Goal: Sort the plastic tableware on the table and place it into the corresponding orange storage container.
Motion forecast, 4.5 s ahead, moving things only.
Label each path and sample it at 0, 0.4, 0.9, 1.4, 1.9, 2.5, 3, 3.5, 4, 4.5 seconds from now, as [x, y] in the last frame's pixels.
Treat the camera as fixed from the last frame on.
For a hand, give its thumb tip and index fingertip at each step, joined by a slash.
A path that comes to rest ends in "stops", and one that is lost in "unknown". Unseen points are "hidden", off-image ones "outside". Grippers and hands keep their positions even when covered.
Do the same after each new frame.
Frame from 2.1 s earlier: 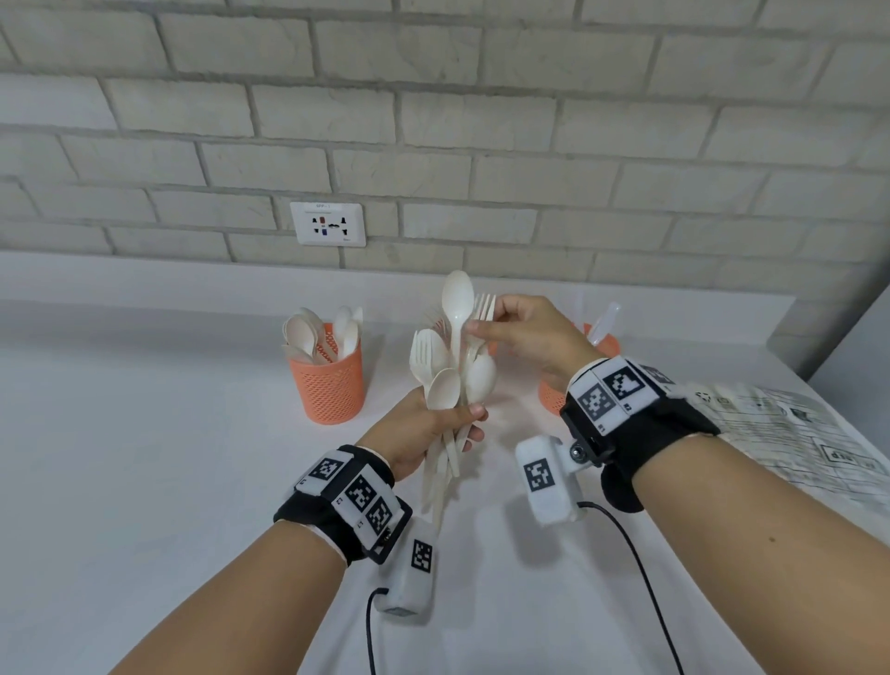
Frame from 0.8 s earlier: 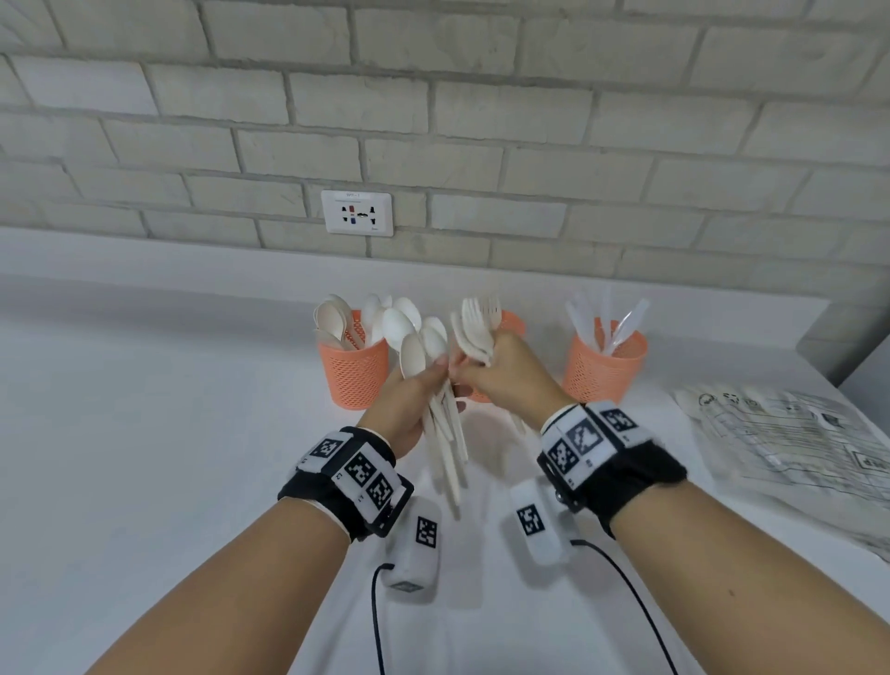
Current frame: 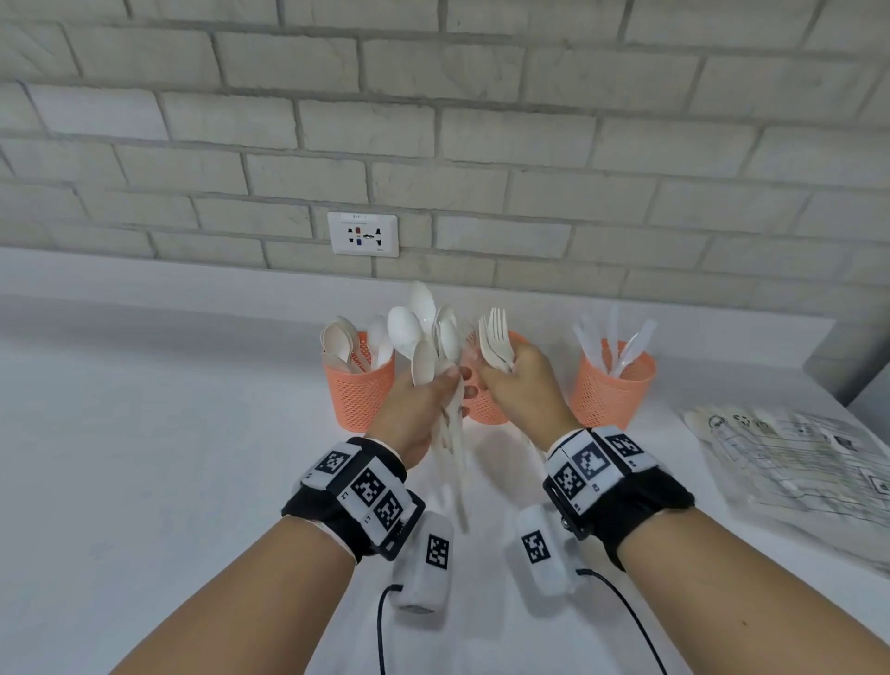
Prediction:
bunch of white plastic spoons: [434, 370] [438, 377] [431, 376] [393, 366] [375, 355] [380, 356] [407, 360] [422, 362] [437, 359] [410, 352]
small bunch of white plastic forks: [496, 345] [481, 336] [497, 333] [530, 309] [512, 303] hidden hidden hidden hidden [486, 341]
left hand: [455, 366]/[466, 359] [460, 378]/[466, 372] [454, 367]/[455, 356] [414, 354]/[422, 347] [400, 345]/[408, 360] [409, 343]/[416, 359] [427, 344]/[442, 368] [447, 365]/[460, 373] [455, 348]/[469, 343] [436, 344]/[415, 354]
right hand: [466, 348]/[466, 354] [479, 350]/[473, 356] [492, 346]/[482, 341] [543, 281]/[548, 269] [503, 287]/[501, 279] [402, 345]/[411, 354] [451, 304]/[436, 295] [425, 311]/[421, 314] [456, 312]/[448, 309] [383, 382]/[385, 369]

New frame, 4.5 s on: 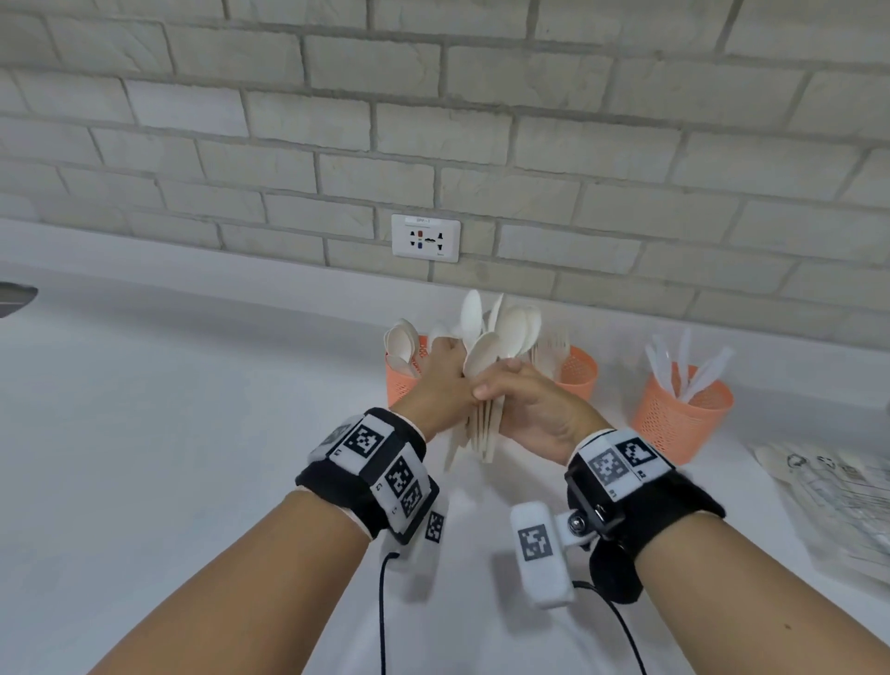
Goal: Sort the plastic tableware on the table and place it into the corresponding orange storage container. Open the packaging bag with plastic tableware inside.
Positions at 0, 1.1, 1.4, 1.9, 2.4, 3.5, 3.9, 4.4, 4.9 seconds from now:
bunch of white plastic spoons: [487, 362] [416, 350] stops
clear printed plastic bag: [837, 498] [837, 498] [837, 498] [837, 498] [814, 499] [582, 522] [578, 523] [583, 523] [595, 546]
left hand: [513, 356]/[491, 364] [443, 374]/[396, 302] [445, 378]/[394, 300] [686, 416]/[720, 408] outside/[860, 514] [599, 460]/[608, 486] [598, 429]/[615, 431] [610, 439]/[612, 454] [631, 489]/[624, 468]
right hand: [460, 391]/[463, 378] [421, 298]/[406, 293] [425, 308]/[421, 292] [699, 424]/[693, 422] outside [621, 534]/[630, 570] [596, 472]/[598, 486] [639, 481]/[615, 497] [661, 524]/[653, 494]

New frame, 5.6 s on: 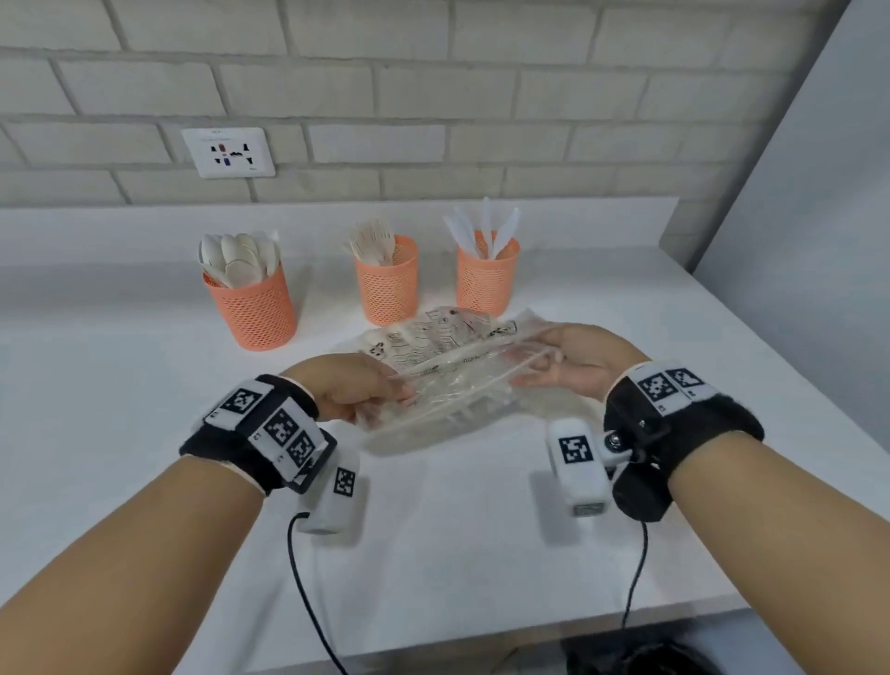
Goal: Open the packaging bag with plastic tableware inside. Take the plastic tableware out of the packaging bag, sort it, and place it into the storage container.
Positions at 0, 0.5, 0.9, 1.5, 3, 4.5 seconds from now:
clear printed plastic bag: [452, 373] [476, 364] [491, 389] [491, 360] [461, 379] [463, 398]
bunch of mixed white plastic cutlery: hidden hidden hidden hidden [496, 342] [343, 231]
left hand: [414, 397]/[405, 406] [411, 363]/[414, 349] [458, 360]/[440, 351] [415, 360]/[446, 301] [407, 340]/[425, 312] [380, 231]/[382, 231]
right hand: [526, 337]/[512, 334] [551, 325]/[547, 329] [538, 355]/[548, 350] [432, 398]/[445, 346] [537, 374]/[514, 346] [342, 265]/[343, 307]

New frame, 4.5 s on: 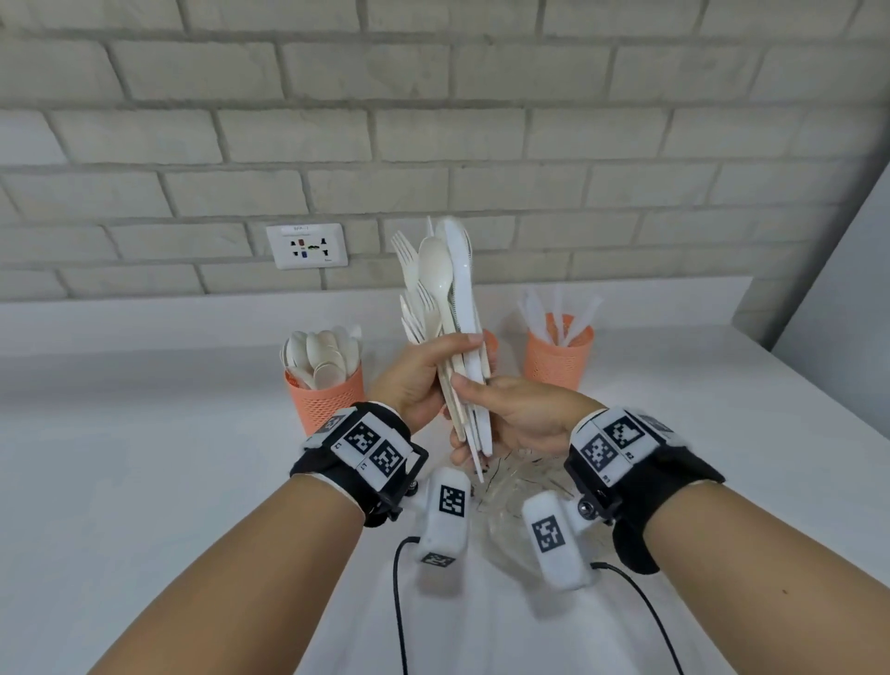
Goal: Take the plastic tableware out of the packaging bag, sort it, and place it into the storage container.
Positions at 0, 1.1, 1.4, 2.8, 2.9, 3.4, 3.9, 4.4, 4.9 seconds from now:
bunch of mixed white plastic cutlery: [448, 341] [477, 326] [473, 327] [454, 324] [456, 323] [469, 323] [450, 335] [442, 338] [439, 340]
few white plastic knives: hidden [519, 295] [520, 296] [558, 268] [553, 292] hidden hidden hidden hidden
left hand: [486, 340]/[493, 344] [522, 336]/[516, 325] [514, 337]/[510, 317] [486, 335]/[478, 321] [489, 334]/[479, 323] [498, 341]/[499, 322] [492, 344]/[486, 337] [481, 347]/[493, 346] [472, 351]/[481, 348]
right hand: [445, 377]/[443, 419] [518, 301]/[520, 322] [502, 307]/[505, 326] [557, 287]/[544, 283] [553, 319]/[545, 321] [499, 270]/[505, 274] [486, 304]/[478, 327] [475, 352]/[462, 342] [457, 331]/[461, 340]

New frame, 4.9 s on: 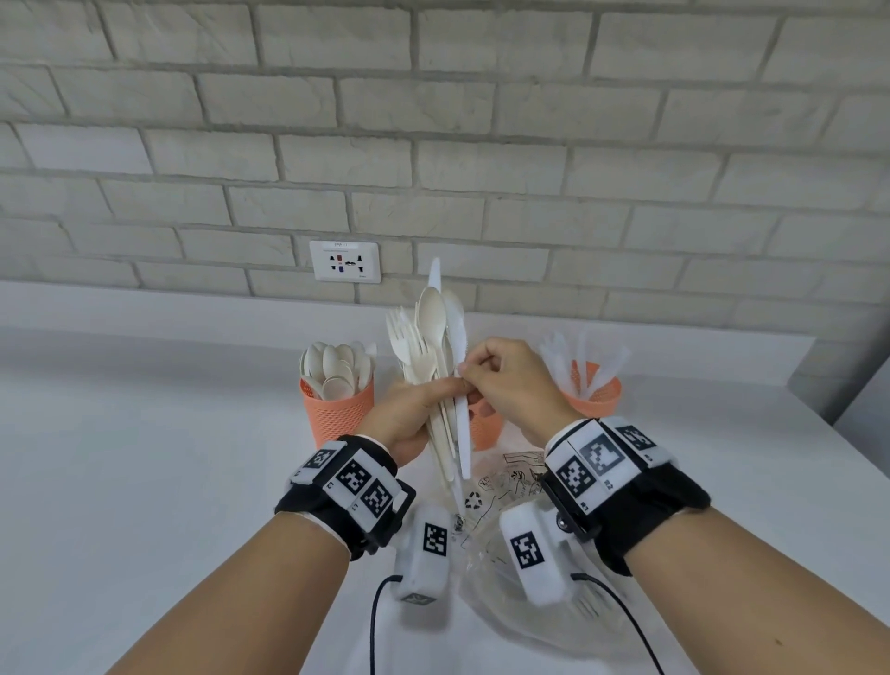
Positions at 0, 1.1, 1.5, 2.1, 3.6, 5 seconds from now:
bunch of mixed white plastic cutlery: [441, 369] [422, 399] [427, 403] [434, 385] [428, 373] [442, 365]
few white plastic knives: hidden [498, 318] [603, 278] hidden hidden hidden
left hand: [472, 384]/[483, 382] [451, 426]/[451, 413] [462, 426]/[462, 407] [466, 403]/[471, 391] [459, 368]/[474, 349] [466, 355]/[473, 349]
right hand: [460, 362]/[462, 372] [478, 316]/[474, 333] [587, 276]/[578, 279] [563, 343]/[555, 336] [438, 428]/[410, 420] [461, 367]/[468, 377]

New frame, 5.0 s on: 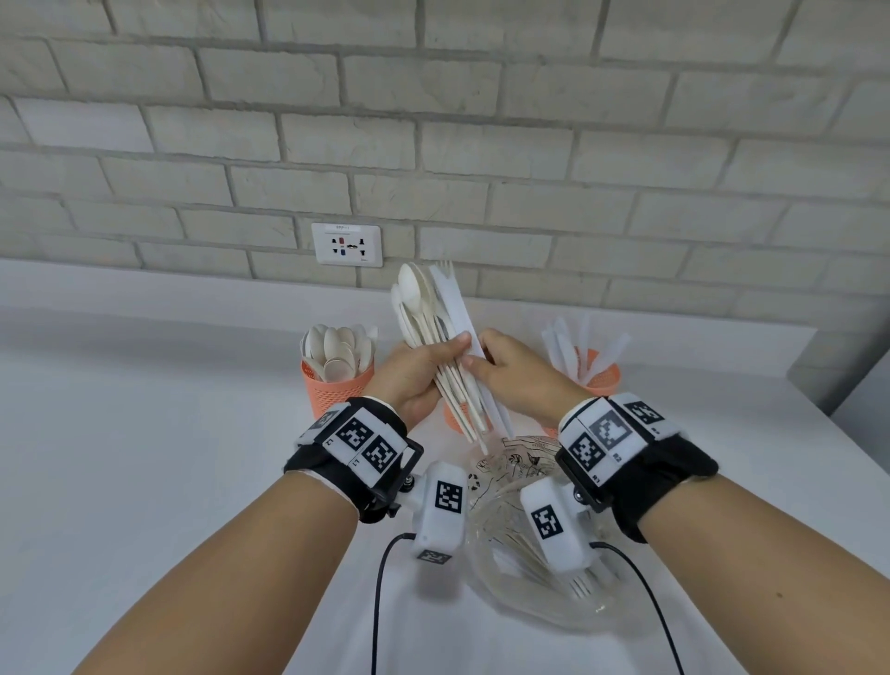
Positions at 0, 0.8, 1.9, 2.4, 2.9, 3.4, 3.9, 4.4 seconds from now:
bunch of mixed white plastic cutlery: [442, 348] [413, 330] [452, 363] [462, 367] [463, 360] [437, 361] [400, 363] [375, 361]
few white plastic knives: hidden [513, 389] [570, 284] [572, 350] hidden hidden hidden hidden
bunch of white plastic forks: hidden hidden hidden hidden hidden hidden [454, 367] [515, 263]
left hand: [467, 338]/[473, 333] [434, 314]/[431, 309] [481, 351]/[482, 346] [501, 372]/[502, 366] [484, 359]/[501, 355] [462, 362]/[472, 345] [438, 360]/[451, 355] [408, 343]/[412, 341]
right hand: [461, 350]/[468, 360] [497, 421]/[475, 396] [576, 303]/[565, 301] [577, 338]/[579, 330] [457, 343]/[462, 357] [448, 326]/[441, 334] [450, 333]/[427, 348] [490, 252]/[501, 248]

